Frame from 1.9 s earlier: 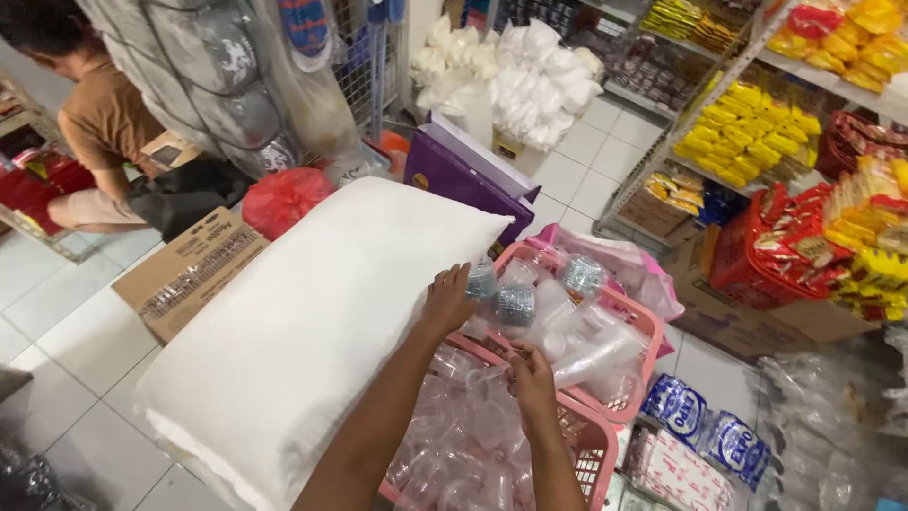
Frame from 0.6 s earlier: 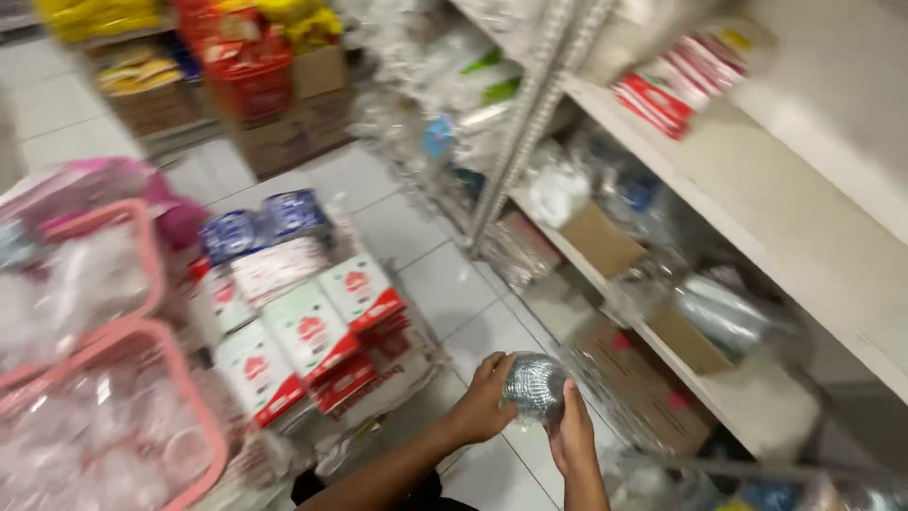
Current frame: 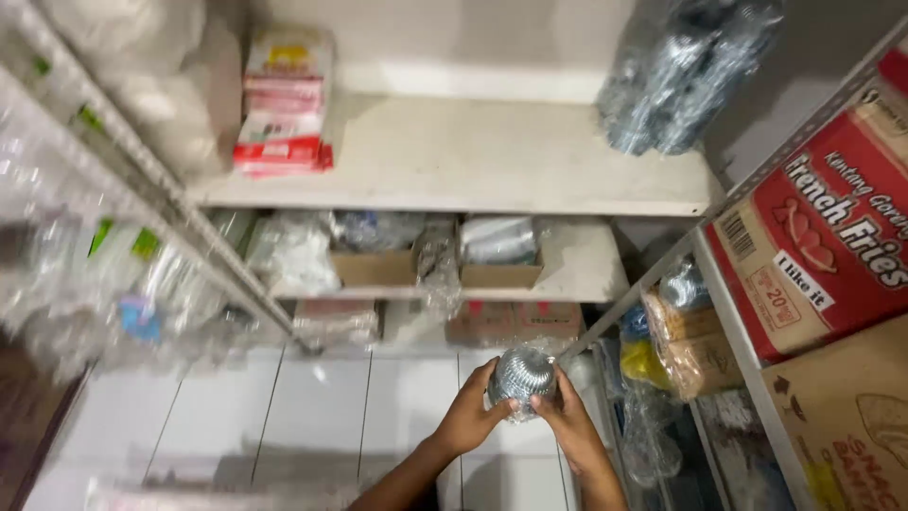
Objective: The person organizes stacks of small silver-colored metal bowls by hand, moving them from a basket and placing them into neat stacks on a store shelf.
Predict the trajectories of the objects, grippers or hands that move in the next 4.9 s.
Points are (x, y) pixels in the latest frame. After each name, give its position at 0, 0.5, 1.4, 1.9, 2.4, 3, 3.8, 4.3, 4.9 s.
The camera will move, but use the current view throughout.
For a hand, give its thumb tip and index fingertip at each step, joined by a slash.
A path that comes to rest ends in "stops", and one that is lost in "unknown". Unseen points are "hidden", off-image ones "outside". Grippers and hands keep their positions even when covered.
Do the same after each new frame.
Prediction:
wrapped stack of small silver bowls: (522, 380) (560, 224) (680, 28) (679, 32) (679, 20) (673, 25) (687, 27) (687, 27) hidden
left hand: (515, 405)/(498, 358) (542, 248)/(534, 213) (650, 41)/(651, 25) (645, 45)/(642, 25) (660, 50)/(642, 9) (673, 38)/(663, 17) (655, 77)/(638, 32) (550, 190)/(547, 179) (463, 388)/(451, 382)
right hand: (533, 398)/(545, 363) (558, 250)/(584, 226) (676, 41)/(704, 24) (662, 58)/(699, 35) (689, 74)/(729, 52) (701, 44)/(742, 22) (704, 93)/(756, 76) (567, 198)/(569, 185) (464, 332)/(443, 315)

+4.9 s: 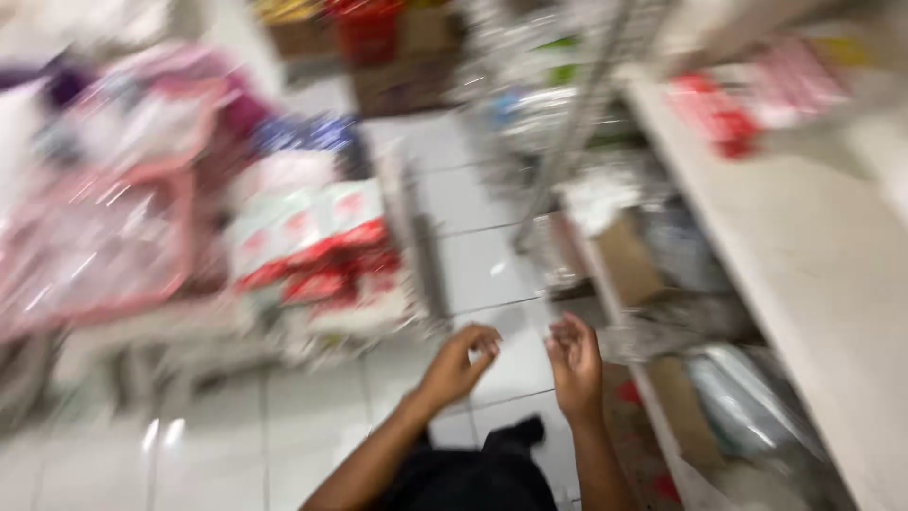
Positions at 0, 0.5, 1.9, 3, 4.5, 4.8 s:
wrapped stack of small silver bowls: (57, 142) (57, 142) (57, 142) (48, 134) (284, 381) (346, 403)
left hand: (491, 356)/(494, 343) (193, 400)/(191, 392) outside outside (248, 386)/(308, 345) (310, 408)/(372, 368)
right hand: (549, 345)/(561, 320) (270, 373)/(263, 352) (31, 198)/(38, 190) (57, 120)/(66, 130) (257, 392)/(328, 383) (322, 412)/(386, 421)

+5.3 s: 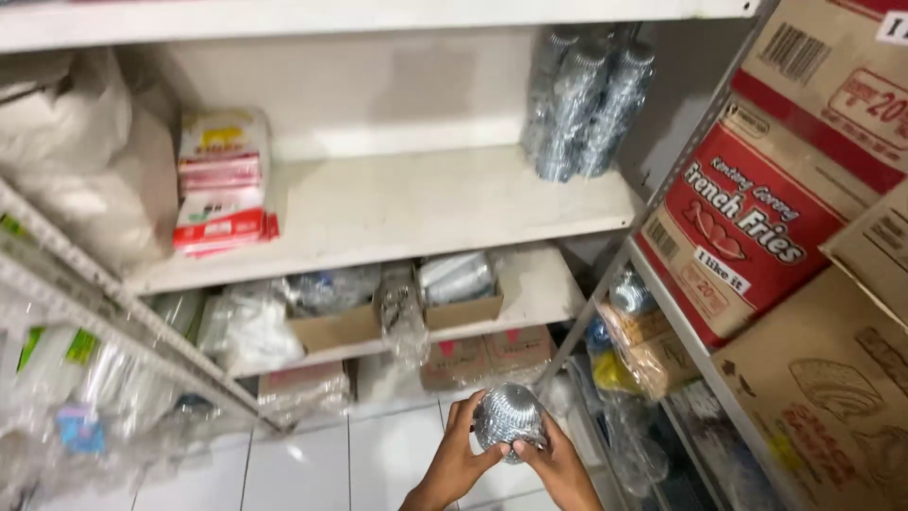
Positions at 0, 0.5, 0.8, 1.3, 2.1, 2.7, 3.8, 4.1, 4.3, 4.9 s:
wrapped stack of small silver bowls: (508, 419) (517, 231) (566, 138) (588, 64) hidden hidden (592, 36) (594, 44) stops
left hand: (505, 445)/(482, 387) (513, 277)/(497, 234) (556, 187)/(540, 143) (575, 70)/(572, 58) (571, 83)/(568, 73) (570, 122)/(561, 99) (568, 91)/(552, 62) (568, 99)/(557, 76) (563, 123)/(555, 107) (481, 235)/(480, 233)
right hand: (514, 438)/(523, 401) (519, 271)/(543, 244) (563, 181)/(592, 153) (596, 61)/(604, 47) (604, 62)/(615, 48) (633, 119)/(650, 107) (624, 81)/(658, 54) (623, 91)/(644, 74) (589, 126)/(592, 121) (500, 242)/(494, 238)

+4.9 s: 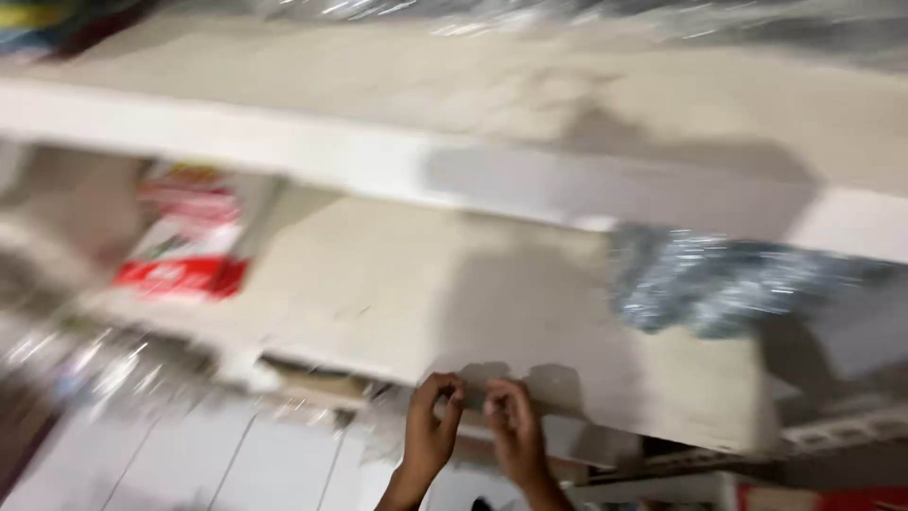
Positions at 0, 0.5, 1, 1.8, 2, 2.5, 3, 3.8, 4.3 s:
left hand: (455, 393)/(458, 387) outside outside outside outside unknown
right hand: (489, 403)/(489, 386) (363, 487)/(358, 472) outside outside outside outside outside outside outside

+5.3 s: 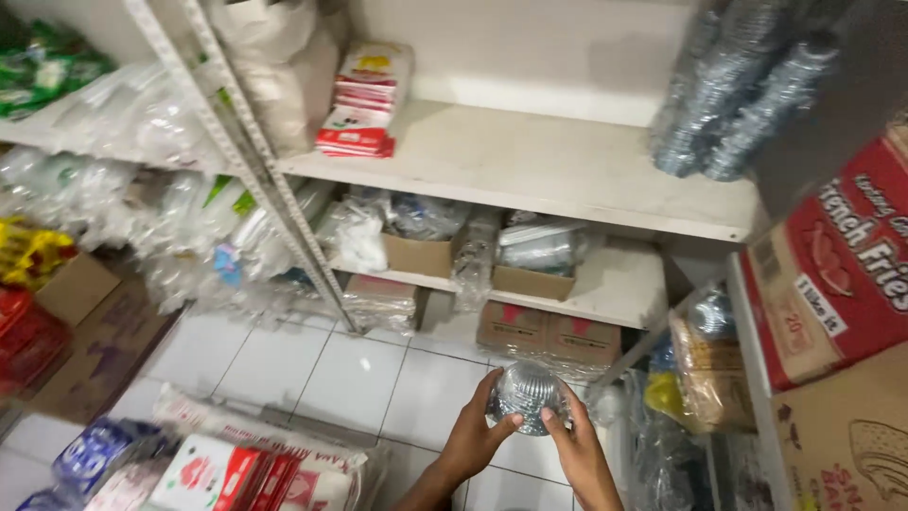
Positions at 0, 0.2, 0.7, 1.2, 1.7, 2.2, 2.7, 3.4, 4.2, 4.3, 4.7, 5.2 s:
wrapped stack of small silver bowls: (528, 396) (566, 356) (699, 191) (843, 57) (852, 68) (849, 62) (824, 77) (844, 73) (868, 63) (855, 71) (776, 111) (764, 119)
left hand: (523, 419)/(501, 371) (557, 369)/(545, 322) (670, 209)/(679, 165) (799, 82)/(817, 40) (828, 58)/(823, 53) (808, 84)/(825, 48) (756, 123)/(761, 91) (792, 93)/(775, 75) (815, 100)/(775, 77) (800, 117)/(761, 94) (738, 168)/(708, 149) (738, 158)/(703, 129)
right hand: (547, 409)/(557, 385) (577, 375)/(596, 353) (692, 215)/(729, 200) (825, 67)/(875, 53) (858, 48)/(885, 36) (838, 68)/(890, 60) (812, 69)/(876, 63) (851, 79)/(861, 93) (860, 97)/(854, 127) (846, 104)/(849, 133) (769, 134)/(784, 141) (806, 150)/(787, 152)

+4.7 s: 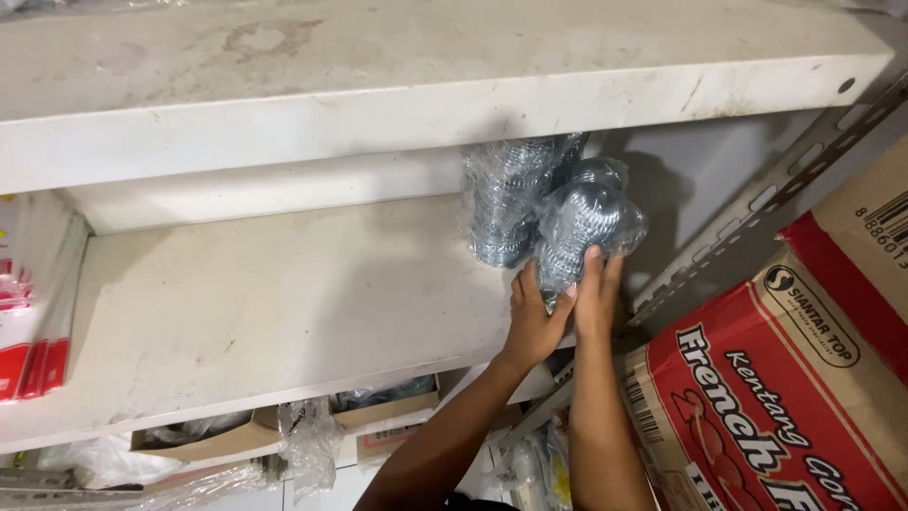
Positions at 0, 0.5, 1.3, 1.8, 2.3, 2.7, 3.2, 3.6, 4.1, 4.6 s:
wrapped stack of small silver bowls: (593, 220) (583, 226) (563, 218) stops
left hand: (574, 291)/(533, 256) (569, 280)/(516, 240) (454, 244)/(428, 224) (419, 188)/(402, 162) (399, 161)/(392, 139) (391, 159)/(386, 139) (387, 157)/(384, 137) (392, 155)/(392, 136) (362, 161)/(364, 144) (356, 185)/(363, 167)
right hand: (595, 246)/(616, 228) (645, 240)/(624, 223) (645, 270)/(636, 239) (482, 281)/(469, 271) (478, 252)/(464, 249) (490, 209)/(542, 186) (479, 170)/(532, 147) (482, 168)/(536, 150) (482, 165)/(540, 146) (480, 163)/(543, 143)

